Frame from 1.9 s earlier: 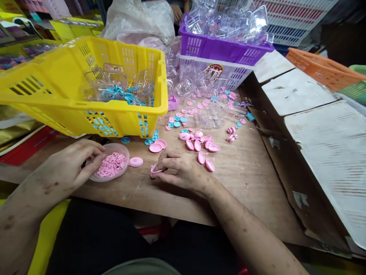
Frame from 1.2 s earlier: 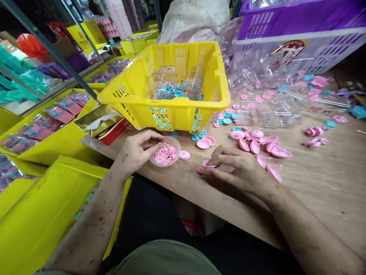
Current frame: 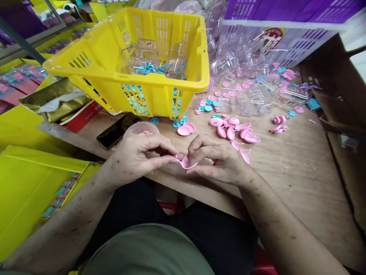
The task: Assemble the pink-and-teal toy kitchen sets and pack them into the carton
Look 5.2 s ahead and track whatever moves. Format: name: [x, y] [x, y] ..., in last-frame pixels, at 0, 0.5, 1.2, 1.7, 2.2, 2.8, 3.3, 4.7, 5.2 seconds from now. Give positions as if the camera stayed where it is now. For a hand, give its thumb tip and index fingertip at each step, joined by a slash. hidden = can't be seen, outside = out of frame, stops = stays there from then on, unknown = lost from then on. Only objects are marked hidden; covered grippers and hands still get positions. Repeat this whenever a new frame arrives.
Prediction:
pink oval toy dish: [189, 163] [189, 163] [217, 124] [219, 130] hidden hidden hidden hidden hidden
pink oval toy dish: [184, 131] [184, 131] [184, 131] [184, 131] [184, 131] [184, 131] [190, 136] [187, 157] [187, 157]
small pink handle piece: hidden hidden hidden hidden hidden hidden [145, 134] [180, 153] [180, 154]
left hand: [181, 158]/[177, 156] [183, 163]/[180, 164] [145, 134]/[143, 132] [143, 141]/[143, 140] unknown
right hand: [185, 173]/[185, 170] [187, 173]/[185, 170] [212, 126]/[210, 124] [213, 130]/[210, 128] [193, 165]/[192, 165] [210, 133]/[207, 127] [190, 146]/[188, 137] [186, 161]/[183, 161] [187, 162]/[184, 163]

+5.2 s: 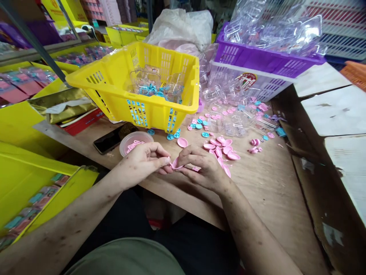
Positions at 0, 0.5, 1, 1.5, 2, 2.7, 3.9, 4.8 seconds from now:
pink oval toy dish: [176, 164] [176, 166] [178, 164] [209, 145] hidden hidden hidden hidden
pink oval toy dish: [182, 142] [182, 142] [182, 142] [182, 142] [190, 147] [184, 155] [177, 164] [176, 164]
left hand: [177, 162]/[169, 160] [172, 161]/[170, 165] [182, 161]/[170, 161] [136, 146]/[139, 144] [139, 149]/[138, 150] [137, 134]/[143, 138] [144, 143]/[146, 143] [142, 141]/[145, 141]
right hand: [176, 168]/[173, 169] [174, 171]/[174, 170] [176, 168]/[175, 165] [204, 142]/[205, 142] [194, 148]/[191, 149] [184, 154]/[182, 158] [173, 166]/[171, 168] [174, 167]/[170, 168]

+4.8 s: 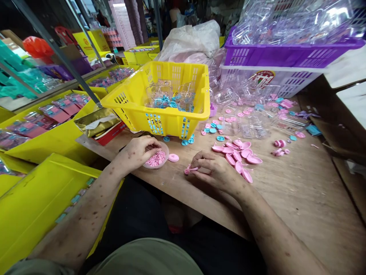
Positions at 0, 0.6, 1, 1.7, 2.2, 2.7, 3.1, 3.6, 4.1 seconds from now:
pink oval toy dish: [192, 169] [192, 170] [194, 170] [195, 171] [194, 174] [193, 173] [209, 154] [212, 149] [212, 149]
small pink handle piece: hidden hidden [170, 156] [186, 168] [186, 169] [189, 169] hidden hidden hidden
left hand: [159, 149]/[162, 148] [157, 150]/[160, 151] [169, 158]/[169, 160] [185, 166]/[187, 163] [186, 165]/[190, 163] [189, 168]/[192, 168] [178, 155]/[181, 142] [162, 156]/[164, 155] [161, 150]/[166, 150]
right hand: [190, 172]/[187, 173] [190, 172]/[188, 174] [192, 171]/[188, 173] [193, 177]/[191, 175] [193, 178]/[191, 177] [193, 177]/[190, 178] [205, 157]/[203, 156] [185, 171]/[178, 161] [176, 172]/[170, 161]

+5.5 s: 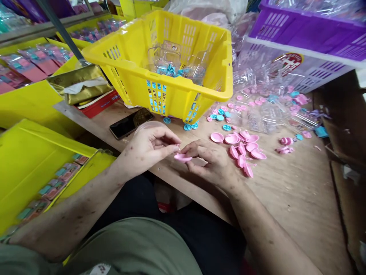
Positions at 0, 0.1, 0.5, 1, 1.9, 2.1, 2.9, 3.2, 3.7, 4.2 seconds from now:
pink oval toy dish: [183, 157] [184, 158] [187, 158] [187, 159] [193, 143] [217, 133] hidden hidden hidden hidden
bunch of pink toy dishes: [244, 148] [244, 148] [244, 148] [244, 148] [244, 148] [244, 148] [232, 150] [242, 154] [248, 152] [241, 139]
small pink handle piece: [178, 147] [178, 147] [179, 152] [180, 156] hidden hidden hidden hidden hidden hidden
left hand: [181, 148]/[181, 145] [182, 148]/[180, 145] [184, 153]/[181, 150] [184, 158]/[186, 154] [175, 149]/[172, 142] [176, 155]/[174, 151] [225, 172]/[241, 137] [242, 170]/[249, 134] [257, 154]/[261, 151] [266, 142]/[255, 140]
right hand: [186, 158]/[183, 161] [181, 163]/[186, 164] [184, 159]/[182, 162] [185, 158]/[183, 163] [194, 147]/[198, 148] [215, 131]/[218, 131] [240, 147]/[238, 139] [277, 161]/[278, 141] [268, 151]/[261, 145] [265, 141]/[256, 142]

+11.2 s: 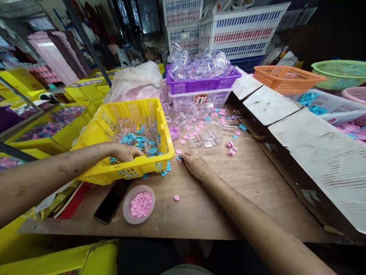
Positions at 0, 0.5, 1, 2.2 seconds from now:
round teal toy piece: [180, 158] [190, 173] [194, 176] [198, 189]
small teal toy part: hidden hidden [136, 141] [195, 184]
left hand: [138, 167]/[141, 162] [136, 158]/[138, 153] [136, 147]/[132, 143] [193, 187]/[196, 186]
right hand: [184, 159]/[178, 155] [192, 177]/[186, 176] [193, 177]/[191, 170] [197, 193]/[195, 178]

